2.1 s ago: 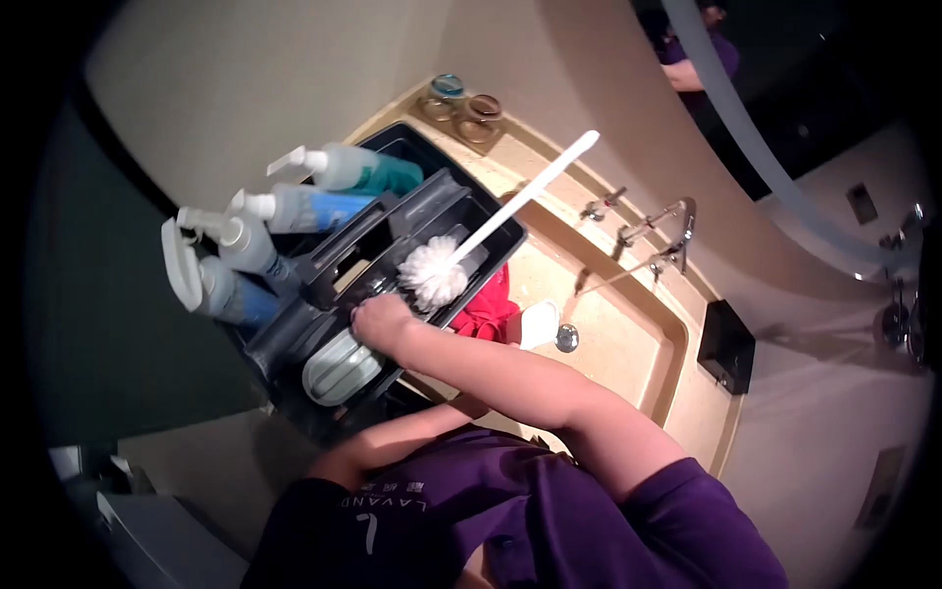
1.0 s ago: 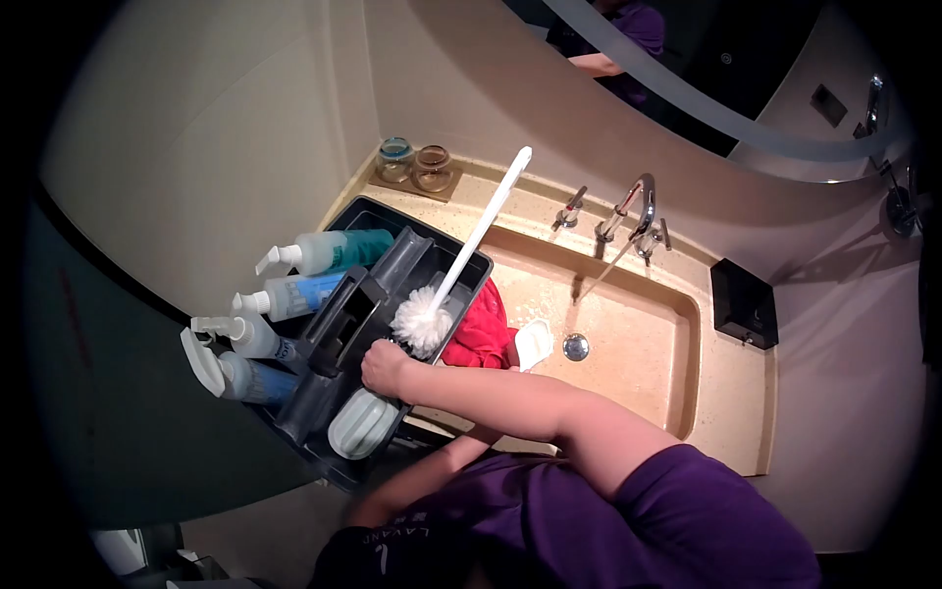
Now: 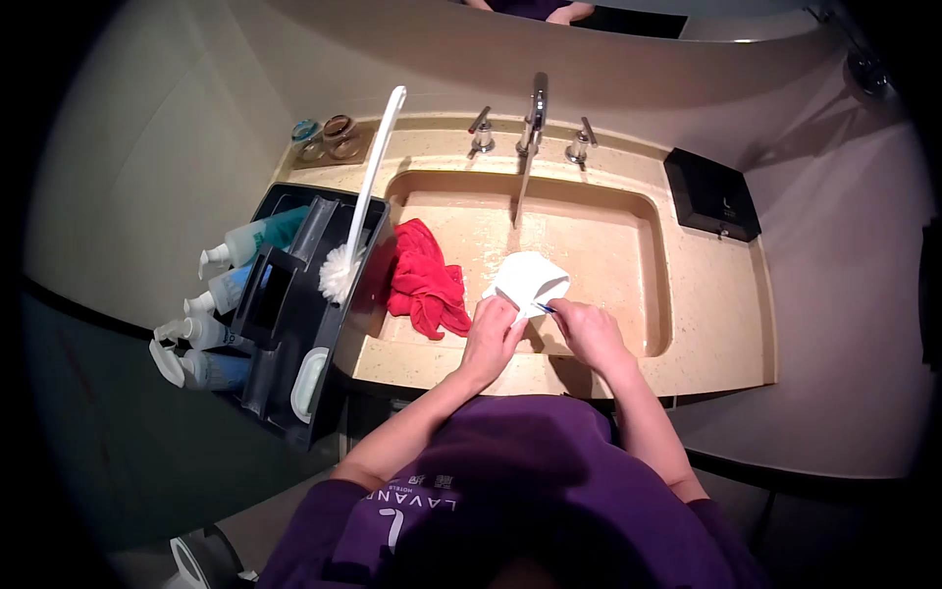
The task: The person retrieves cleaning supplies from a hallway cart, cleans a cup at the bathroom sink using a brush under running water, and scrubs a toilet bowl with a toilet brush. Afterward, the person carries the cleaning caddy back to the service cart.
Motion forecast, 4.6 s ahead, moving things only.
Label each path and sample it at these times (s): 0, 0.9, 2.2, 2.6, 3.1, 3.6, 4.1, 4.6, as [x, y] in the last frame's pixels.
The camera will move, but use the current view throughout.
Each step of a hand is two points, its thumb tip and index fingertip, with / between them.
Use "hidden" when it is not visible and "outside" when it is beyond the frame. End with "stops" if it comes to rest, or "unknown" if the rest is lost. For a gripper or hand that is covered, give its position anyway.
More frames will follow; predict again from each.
white cup: [528, 281] [532, 278] [542, 293] [536, 292] [546, 300] [547, 287] [545, 279] [534, 268]
small blue-handled brush: [545, 308] [549, 306] [573, 288] [560, 305] [547, 320] [557, 301] [568, 279] [548, 293]
left hand: [521, 321]/[517, 314] [528, 309]/[521, 305] [530, 312]/[525, 306] [521, 298]/[519, 290] [534, 300]/[538, 286] [539, 290]/[537, 281] [532, 291]/[528, 282] [529, 294]/[523, 285]
right hand: [568, 316]/[559, 302] [566, 308]/[563, 308] [587, 304]/[589, 300] [574, 310]/[570, 306] [560, 328]/[555, 324] [569, 313]/[568, 305] [592, 293]/[581, 278] [559, 301]/[543, 309]

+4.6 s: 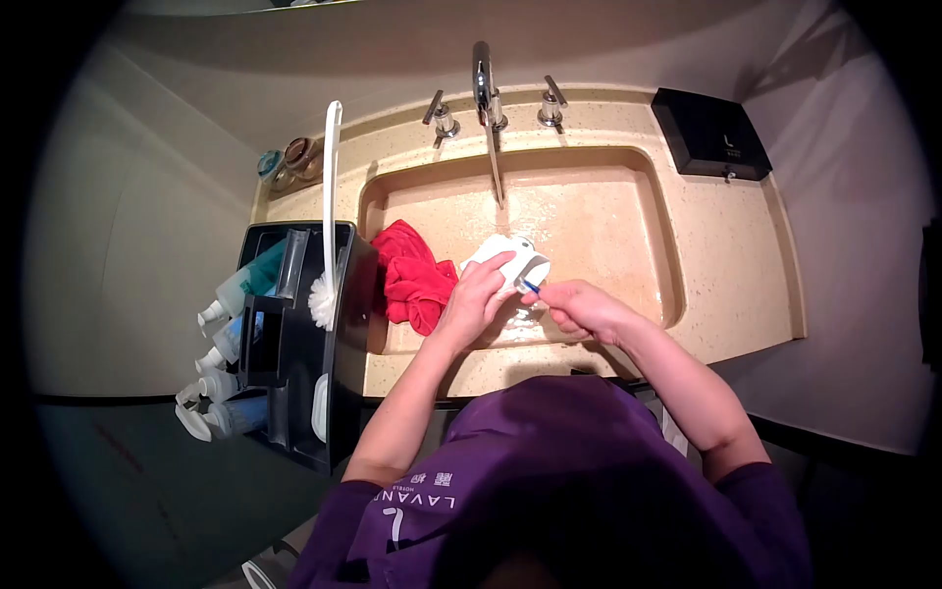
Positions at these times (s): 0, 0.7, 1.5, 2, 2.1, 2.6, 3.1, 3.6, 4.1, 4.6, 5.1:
white cup: [511, 264] [530, 278] [501, 200] stops
small blue-handled brush: [530, 287] [537, 298] [612, 292] [614, 298] [613, 297] [609, 294] [609, 283] [386, 302] [321, 360] stops
left hand: [510, 291]/[502, 284] [510, 272]/[513, 258] [490, 222]/[500, 227] [434, 115]/[429, 109] [430, 114]/[429, 107] [416, 114]/[421, 102] [420, 141]/[405, 119] [449, 358]/[448, 347] [427, 356]/[422, 342] [431, 355]/[427, 345] [431, 356]/[429, 347]
right hand: [543, 296]/[528, 305] [567, 296]/[567, 297] [621, 303]/[620, 293] [623, 302]/[622, 292] [621, 302]/[621, 292] [619, 304]/[619, 294] [615, 299]/[613, 287] [386, 314]/[349, 303] [541, 101]/[553, 92] [562, 94]/[552, 82] [563, 92]/[556, 82]

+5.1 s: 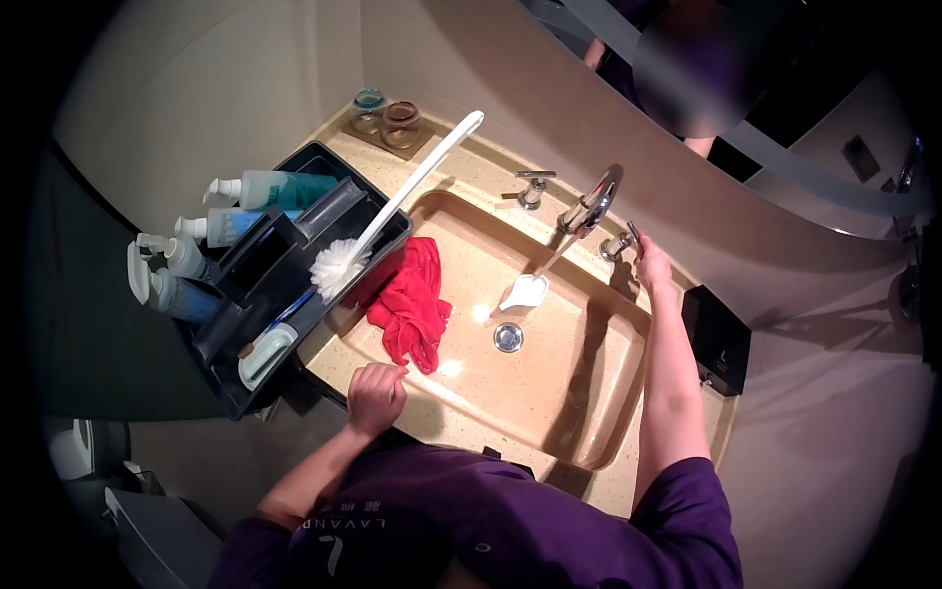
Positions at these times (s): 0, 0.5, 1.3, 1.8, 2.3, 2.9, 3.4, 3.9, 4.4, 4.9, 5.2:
right hand: [639, 244]/[639, 232] [628, 239]/[636, 240] [620, 274]/[618, 269] [522, 329]/[514, 324] [515, 261]/[515, 245] [514, 198]/[518, 195] [628, 241]/[633, 233] [641, 246]/[637, 229] [635, 244]/[638, 246] [524, 185]/[532, 182] [524, 184]/[523, 187]

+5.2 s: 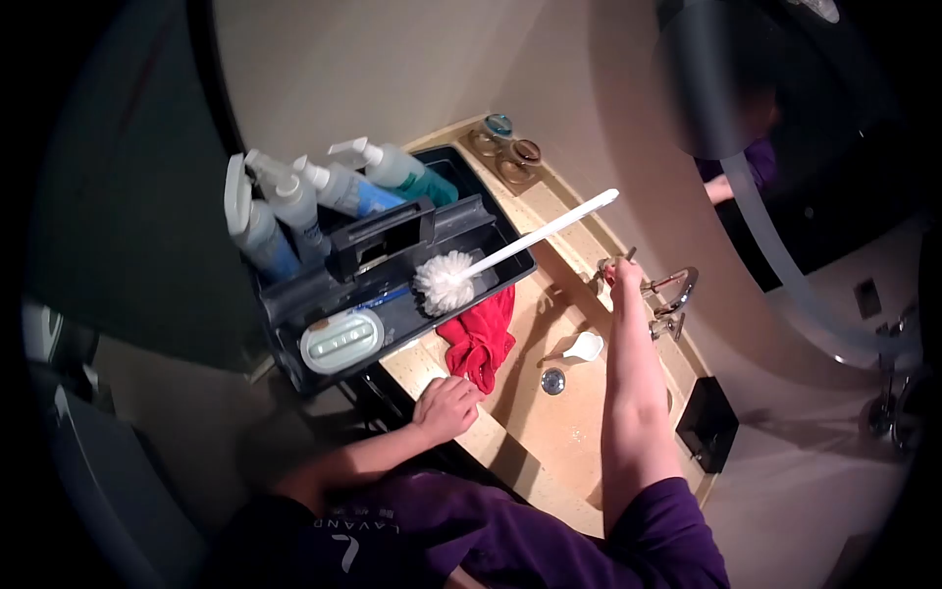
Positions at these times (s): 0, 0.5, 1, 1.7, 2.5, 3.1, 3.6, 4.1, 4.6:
black cleaning caddy: [386, 265] [386, 265] [402, 272] [364, 297] [255, 278] [185, 142] [178, 96] [144, 104] [138, 116]
spray bottle of green cleaner: [405, 174] [405, 174] [405, 174] [396, 225] [246, 217] [189, 106] [186, 74] [134, 94] [115, 125]
white toilet brush: [509, 250] [509, 250] [509, 250] [492, 329] [336, 222] [248, 100] [225, 69] [176, 73] [139, 136]
left hand: [473, 407]/[480, 401] [390, 229]/[384, 189] [407, 235]/[387, 227] [365, 258]/[351, 256] [295, 223]/[275, 241] [203, 101]/[194, 108] [182, 69]/[180, 72] [145, 80]/[140, 89] [131, 99]/[132, 103]
right hand: [615, 258]/[612, 259] [610, 246]/[610, 246] [550, 437]/[543, 419] [505, 294]/[491, 286] [351, 196]/[339, 198] [209, 74]/[205, 64] [179, 60]/[176, 54] [197, 32]/[197, 34] [157, 104]/[154, 109]

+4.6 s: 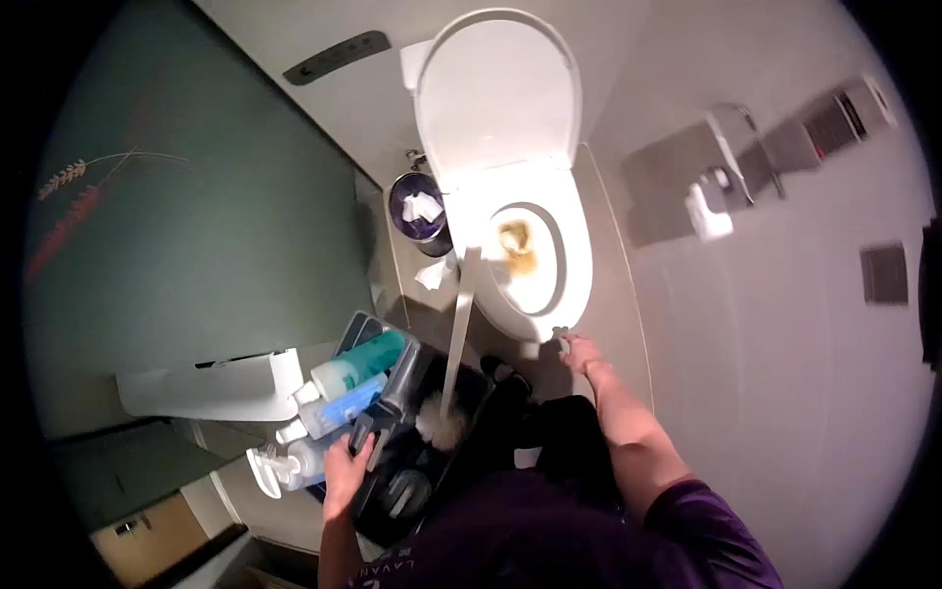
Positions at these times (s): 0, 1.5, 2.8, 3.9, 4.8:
black cleaning caddy: [395, 424] [413, 358] [432, 359] [437, 355] [439, 365]
spray bottle of green cleaner: [356, 367] [357, 331] [373, 328] [381, 326] [387, 323]
white toilet brush: [455, 350] [430, 294] [453, 281] [459, 276] [478, 273]
white toilet seat: [524, 258] [491, 106] stops
left hand: [371, 441]/[360, 445] [402, 371]/[393, 399] [422, 385]/[404, 400] [431, 376]/[417, 395] [440, 383]/[421, 393]
right hand: [560, 356]/[564, 335] [467, 25]/[464, 29] [480, 32]/[482, 39] [477, 33]/[480, 40] [491, 2]/[490, 9]

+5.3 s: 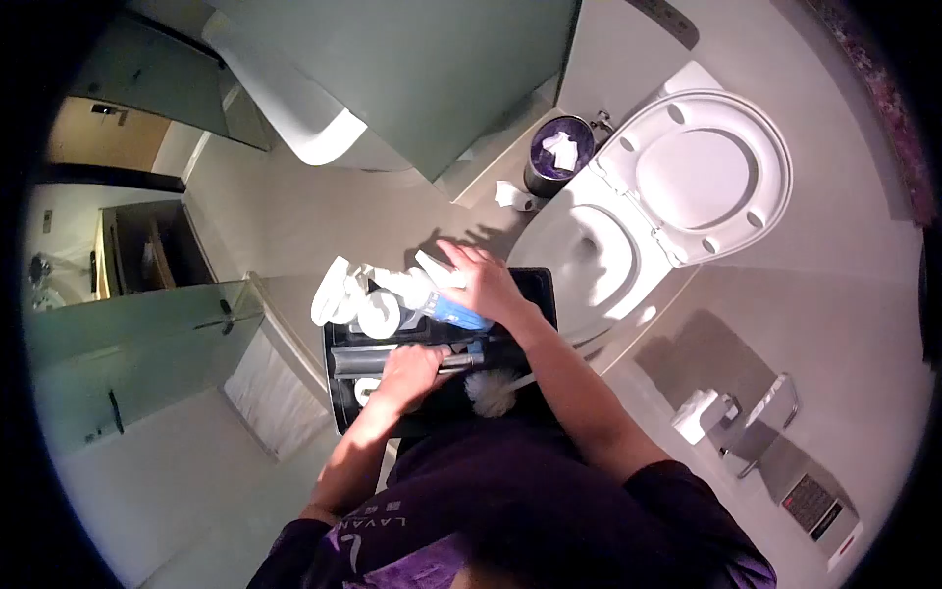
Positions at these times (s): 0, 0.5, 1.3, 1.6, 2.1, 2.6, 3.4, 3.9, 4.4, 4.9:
black cleaning caddy: [442, 358] [392, 350] [375, 342] [384, 341] [392, 340] [391, 338] [398, 342] [419, 337] [432, 347] [439, 351]
spray bottle of green cleaner: [453, 280] [450, 360] [521, 396] [520, 396] [519, 405] [516, 394] [427, 307] [462, 261] [450, 277] [439, 295]
white toilet brush: [527, 380] [455, 358] [442, 309] [455, 314] [462, 329] [464, 326] [462, 358] [522, 367] [605, 261] [560, 287]
left hand: [449, 370]/[442, 354] [376, 355]/[374, 342] [366, 344]/[357, 339] [372, 344]/[366, 337] [383, 346]/[375, 338] [384, 345]/[378, 335] [395, 355]/[394, 342] [405, 341]/[402, 329] [412, 359]/[404, 350] [409, 370]/[400, 363]
right hand: [447, 294]/[446, 244] [498, 373]/[513, 338] [546, 345]/[566, 348] [546, 342]/[562, 344] [549, 346]/[564, 348] [546, 344]/[557, 347] [416, 320]/[433, 279] [570, 386]/[580, 377] [624, 296]/[627, 286] [565, 322]/[570, 308]

